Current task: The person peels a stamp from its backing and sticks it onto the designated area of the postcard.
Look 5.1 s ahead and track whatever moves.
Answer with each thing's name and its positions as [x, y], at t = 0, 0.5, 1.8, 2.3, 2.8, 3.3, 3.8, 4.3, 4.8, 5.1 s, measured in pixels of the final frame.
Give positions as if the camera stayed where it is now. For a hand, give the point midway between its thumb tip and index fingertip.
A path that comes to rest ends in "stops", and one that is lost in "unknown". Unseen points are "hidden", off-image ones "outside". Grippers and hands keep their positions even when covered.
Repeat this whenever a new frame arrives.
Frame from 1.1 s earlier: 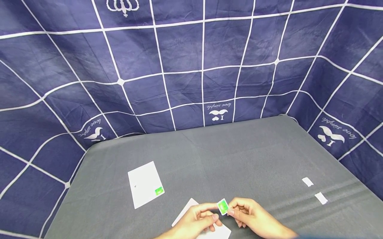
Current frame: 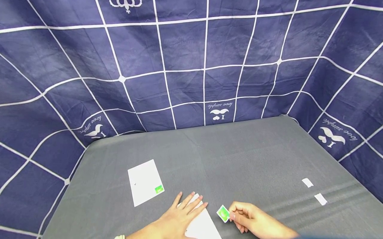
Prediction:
green postage stamp: [223, 213] outside [211, 237] [212, 238] outside stops
left hand: [201, 227] [209, 238] outside outside outside stops
right hand: [231, 224] outside [216, 238] outside stops

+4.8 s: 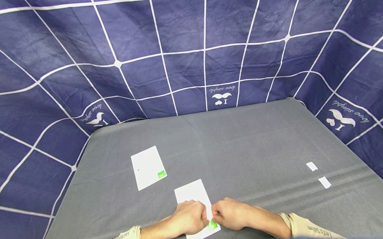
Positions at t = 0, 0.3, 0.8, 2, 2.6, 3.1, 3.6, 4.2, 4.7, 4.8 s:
left hand: [203, 227] [203, 227] [203, 227] [204, 206] [204, 207] [202, 205] [200, 204] [199, 205] [199, 204] [194, 197]

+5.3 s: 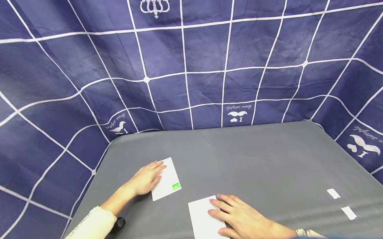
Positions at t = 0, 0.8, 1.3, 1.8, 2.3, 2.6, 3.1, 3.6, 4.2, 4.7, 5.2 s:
green postage stamp: hidden hidden [236, 232] [233, 207] [234, 208] [234, 208] [240, 219] [245, 217] [251, 216] hidden hidden
white postcard: [208, 224] [219, 218] [231, 210] [240, 195] [241, 195] [241, 195] [237, 199] [233, 197] [233, 201] [229, 204] hidden
white postcard with green stamp and small dark mark: [163, 179] [166, 184] [171, 185] [171, 187] [171, 187] [173, 187] [174, 188] [181, 189] [180, 190] [181, 190] hidden
left hand: [162, 175] [166, 183] [168, 186] [172, 190] [172, 191] unknown
right hand: [212, 227] [211, 221] [227, 203] [238, 188] [237, 196] [242, 184] [233, 200] [224, 199] [228, 200] [227, 208] unknown

